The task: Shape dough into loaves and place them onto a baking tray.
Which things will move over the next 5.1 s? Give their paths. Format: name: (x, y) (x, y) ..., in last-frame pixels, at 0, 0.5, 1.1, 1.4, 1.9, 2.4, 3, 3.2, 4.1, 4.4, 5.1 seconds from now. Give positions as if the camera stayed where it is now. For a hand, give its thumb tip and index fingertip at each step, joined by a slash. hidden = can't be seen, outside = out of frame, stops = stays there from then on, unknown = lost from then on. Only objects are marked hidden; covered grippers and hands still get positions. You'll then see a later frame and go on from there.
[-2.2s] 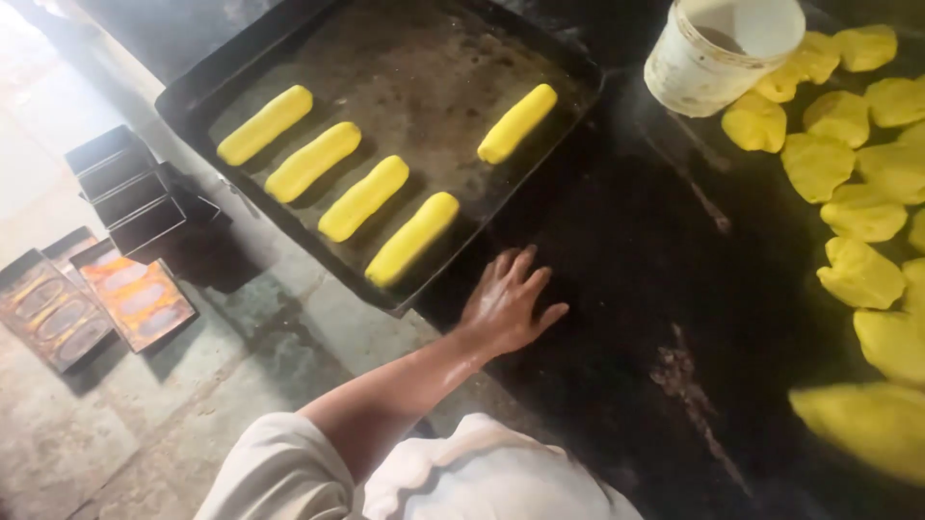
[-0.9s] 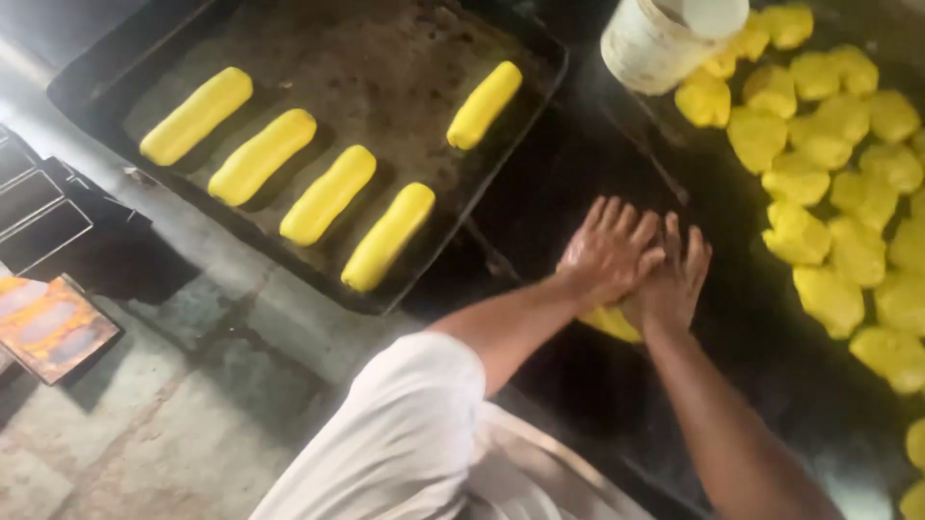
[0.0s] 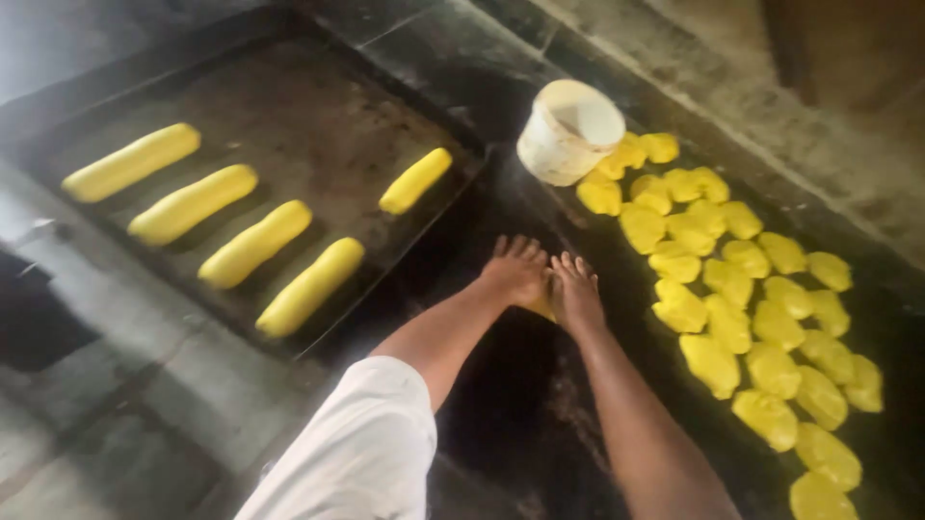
yellow dough piece: (543, 300) (584, 305) (549, 319) (534, 331) (547, 315) (535, 333) (531, 331) (539, 329) (562, 323) (546, 332) (542, 318)
left hand: (548, 280)/(542, 254) (568, 312)/(573, 288) (589, 254)/(576, 231) (551, 272)/(534, 260) (516, 293)/(508, 278) (526, 325)/(528, 317) (534, 281)/(544, 257) (556, 292)/(535, 307) (600, 255)/(587, 240) (574, 286)/(553, 275) (580, 314)/(567, 273)
right hand: (556, 277)/(555, 258) (595, 316)/(592, 295) (586, 267)/(596, 246) (553, 288)/(555, 267) (587, 310)/(590, 312) (542, 332)/(538, 325) (551, 283)/(550, 273) (560, 303)/(554, 311) (581, 268)/(587, 256) (529, 304)/(549, 280) (550, 334)/(556, 292)

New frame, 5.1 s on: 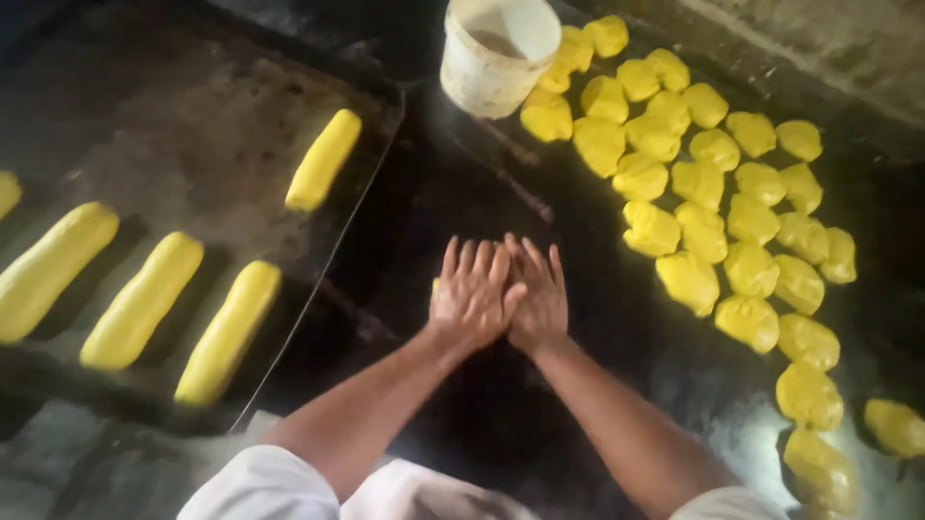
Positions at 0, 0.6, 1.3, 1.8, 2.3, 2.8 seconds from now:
yellow dough piece: (488, 296) (484, 283) (516, 269) (489, 270) (409, 244) outside
left hand: (527, 286)/(505, 240) (523, 292)/(498, 246) (513, 203)/(500, 164) (439, 255)/(446, 228) (343, 287)/(355, 260) outside
right hand: (505, 303)/(501, 256) (515, 297)/(509, 261) (621, 203)/(571, 181) (572, 247)/(563, 236) (454, 206)/(451, 179) outside

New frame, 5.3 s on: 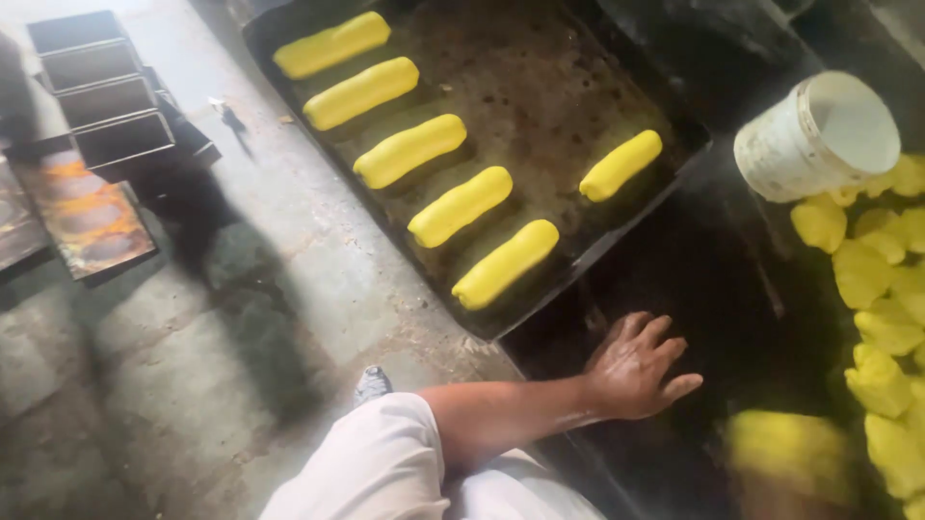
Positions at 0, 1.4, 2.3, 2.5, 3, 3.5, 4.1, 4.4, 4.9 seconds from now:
yellow dough piece: (788, 451) (725, 440) (764, 443) (852, 391) (751, 416) (741, 417) (726, 389) (723, 379) (726, 397)
left hand: (695, 387)/(680, 344) (655, 465)/(679, 461) (769, 436)/(762, 416) (818, 455)/(858, 402) (875, 372)/(850, 331) (760, 344)/(731, 337) (673, 317)/(670, 301) (726, 366)/(736, 362) (759, 339)/(785, 315)
right hand: (675, 456)/(688, 427) outside/(738, 496) (782, 441)/(784, 420) (844, 453)/(868, 423) (837, 388)/(843, 363) (828, 404)/(788, 389) (788, 435)/(811, 433) (723, 388)/(736, 371) (737, 360)/(767, 330)

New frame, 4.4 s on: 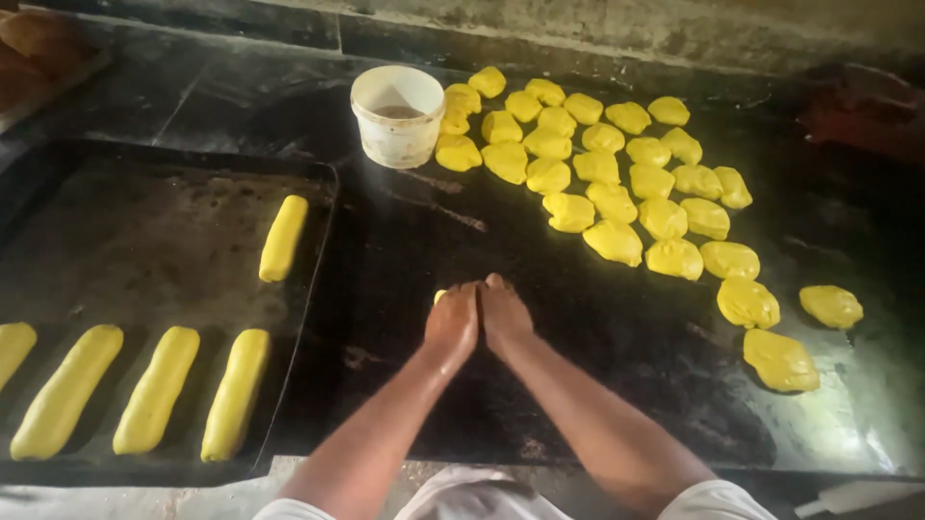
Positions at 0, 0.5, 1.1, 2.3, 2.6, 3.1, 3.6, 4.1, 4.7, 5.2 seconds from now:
yellow dough piece: (471, 303) (476, 316) (476, 313) (488, 308) (476, 297) (485, 271) (470, 302) (461, 273) (476, 275) (469, 278)
left hand: (465, 294)/(469, 285) (461, 261)/(457, 234) (490, 357)/(483, 336) (493, 255)/(471, 251) (482, 328)/(465, 296) (493, 261)/(475, 247) (498, 313)/(471, 281) (492, 271)/(466, 243) (398, 217)/(410, 202) (436, 289)/(442, 283)
right hand: (489, 304)/(487, 286) (472, 282)/(469, 248) (488, 361)/(486, 329) (481, 266)/(483, 264) (499, 331)/(495, 285) (488, 262)/(482, 237) (498, 317)/(485, 282) (493, 291)/(481, 258) (538, 198)/(510, 198) (486, 268)/(490, 254)

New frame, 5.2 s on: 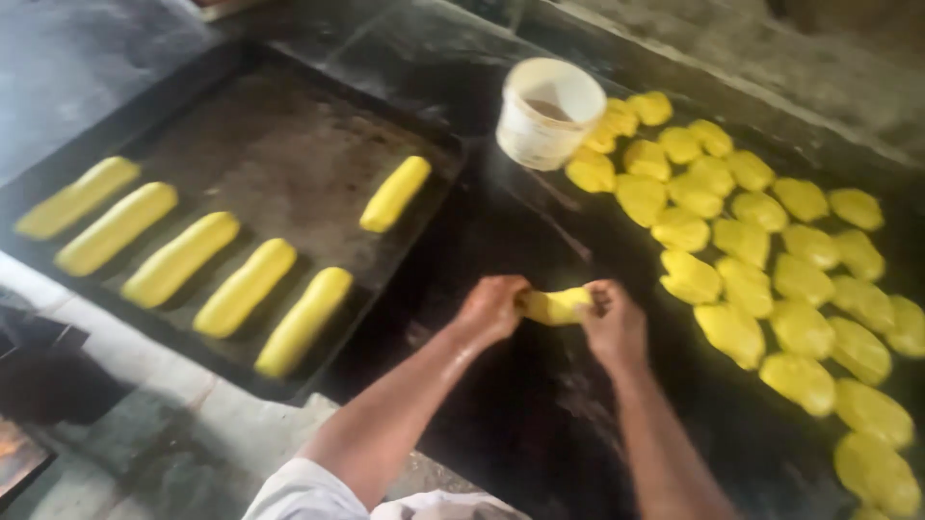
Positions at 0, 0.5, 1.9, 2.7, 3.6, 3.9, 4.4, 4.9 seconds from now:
yellow dough piece: (78, 198) (78, 198) (78, 198) (78, 198) (78, 198) (78, 198) (64, 197) (75, 176)
yellow dough piece: (555, 305) (360, 161) (347, 167) stops
left hand: (518, 301)/(525, 297) (329, 206)/(324, 193) (302, 205)/(315, 188) (119, 286)/(141, 274) (39, 267)/(66, 234) (42, 257)/(67, 245) (26, 251)/(35, 216) (7, 222)/(14, 201)
right hand: (577, 302)/(587, 289) (391, 135)/(394, 125) (378, 148)/(367, 138) (188, 230)/(188, 210) (150, 193)/(141, 166) (123, 180)/(112, 148) (146, 154)/(126, 125) (91, 149)/(75, 113)

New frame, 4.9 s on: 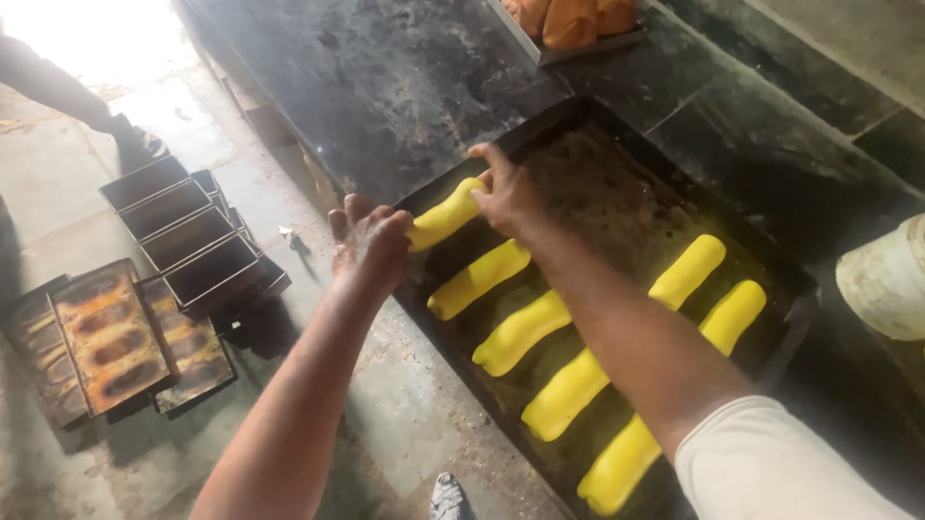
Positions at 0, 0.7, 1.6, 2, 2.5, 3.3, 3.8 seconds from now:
yellow dough piece: (444, 214) (448, 238) hidden hidden (546, 288) hidden hidden
left hand: (402, 254)/(409, 234) (394, 282)/(406, 280) outside/(754, 495) outside/(731, 483) outside outside outside
right hand: (468, 194)/(468, 158) (758, 345)/(746, 322) outside outside outside outside/(910, 509) outside

